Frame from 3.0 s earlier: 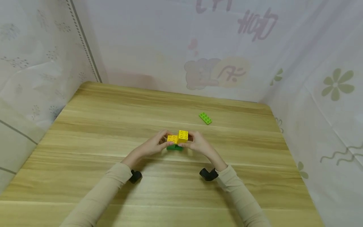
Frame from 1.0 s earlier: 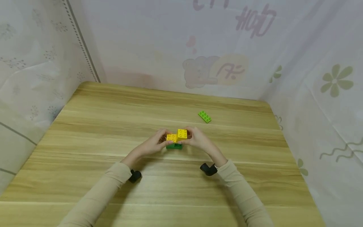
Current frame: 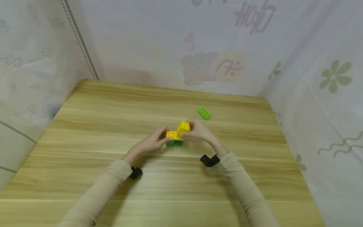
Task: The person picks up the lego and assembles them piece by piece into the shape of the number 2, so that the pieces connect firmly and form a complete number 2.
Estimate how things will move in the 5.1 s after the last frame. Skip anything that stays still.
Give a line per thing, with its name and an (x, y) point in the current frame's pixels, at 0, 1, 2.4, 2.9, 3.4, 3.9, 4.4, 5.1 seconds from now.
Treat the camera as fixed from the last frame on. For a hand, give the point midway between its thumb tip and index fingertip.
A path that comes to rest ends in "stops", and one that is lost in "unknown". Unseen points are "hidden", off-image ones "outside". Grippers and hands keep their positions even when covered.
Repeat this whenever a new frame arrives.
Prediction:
yellow square lego block: (184, 128) (182, 131) (180, 132) stops
right hand: (176, 131) (174, 134) (174, 138) (190, 127) (200, 115) (200, 115) (200, 116) (196, 117)

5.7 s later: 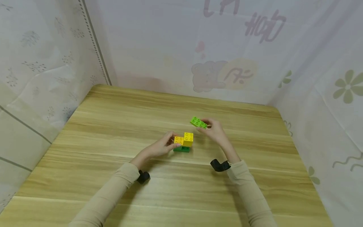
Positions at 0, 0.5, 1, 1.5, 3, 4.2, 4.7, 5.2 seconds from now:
lime green flat lego plate: (199, 123) (191, 128) (186, 132) (185, 133) (185, 135) stops
right hand: (194, 124) (185, 130) (181, 134) (179, 135) (180, 137) stops

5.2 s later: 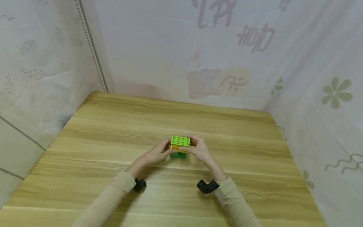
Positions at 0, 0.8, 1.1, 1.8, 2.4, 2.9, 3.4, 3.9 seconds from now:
green lego structure with yellow plate: (178, 153) (182, 149) (184, 143) (187, 136) stops
yellow square lego block: (183, 149) (189, 145) (191, 139) (194, 132) (198, 127) (198, 123) stops
lime green flat lego plate: (180, 141) (185, 137) (187, 131) (190, 125) (193, 118) (194, 113) stops
left hand: (171, 148) (175, 147) (177, 141) (179, 134) (181, 129) stops
right hand: (176, 143) (181, 142) (183, 137) (187, 130) (189, 123) (191, 119) stops

